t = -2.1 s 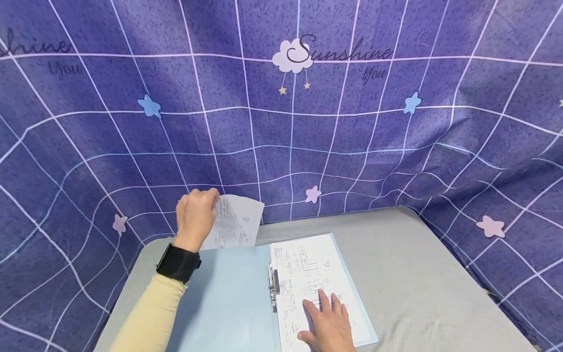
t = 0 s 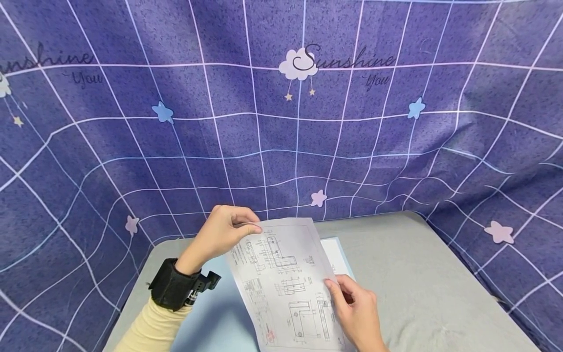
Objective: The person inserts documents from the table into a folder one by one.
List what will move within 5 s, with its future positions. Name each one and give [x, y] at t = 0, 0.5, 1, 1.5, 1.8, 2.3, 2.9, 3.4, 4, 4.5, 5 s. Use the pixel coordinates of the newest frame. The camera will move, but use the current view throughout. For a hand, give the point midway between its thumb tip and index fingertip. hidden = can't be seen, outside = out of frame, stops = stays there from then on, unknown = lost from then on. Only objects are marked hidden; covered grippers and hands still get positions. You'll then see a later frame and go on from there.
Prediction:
white sheet with technical drawings: [287, 287] [302, 286] [337, 284] [357, 288] [361, 290] [362, 291] [336, 286] [321, 288] [319, 290] stops
left hand: [256, 230] [264, 228] [269, 267] [267, 296] [267, 303] stops
right hand: [318, 284] [331, 279] [363, 279] [383, 285] [387, 287] [387, 288] [359, 275] [342, 275] [339, 277] [340, 279] [346, 279]

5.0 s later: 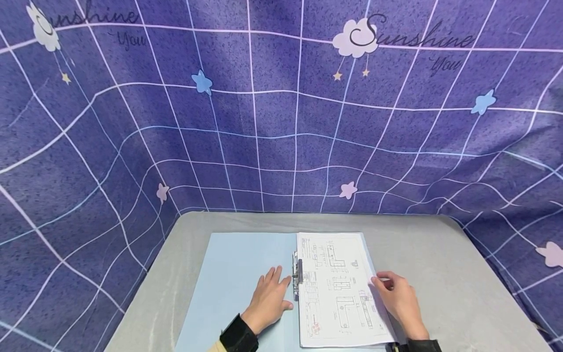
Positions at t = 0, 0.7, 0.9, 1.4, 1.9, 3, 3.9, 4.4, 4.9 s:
right hand: [370, 278] [355, 280] [342, 291] [337, 301] stops

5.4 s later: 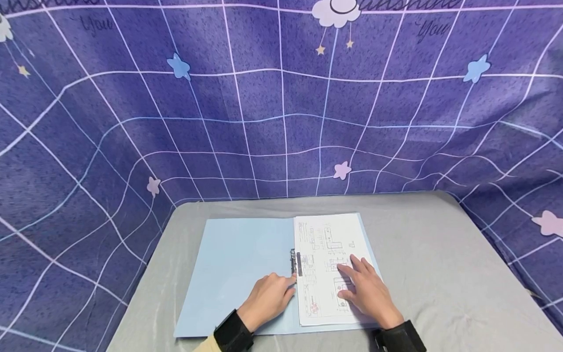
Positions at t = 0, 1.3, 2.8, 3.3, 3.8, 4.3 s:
left hand: [290, 283] [290, 289] [292, 285] [292, 285] [275, 272] [195, 260]

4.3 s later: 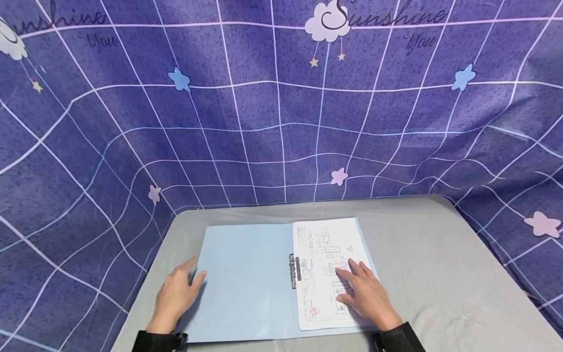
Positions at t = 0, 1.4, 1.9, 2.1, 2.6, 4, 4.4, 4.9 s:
light blue clip folder: [287, 277] [286, 275] [310, 272] [317, 268] [329, 271] [328, 276] stops
left hand: [196, 265] [225, 239] [283, 238] [295, 242] [307, 258] unknown
right hand: [332, 285] [332, 285] [332, 285] [338, 277] [394, 247] [336, 265] [335, 269] [335, 270]

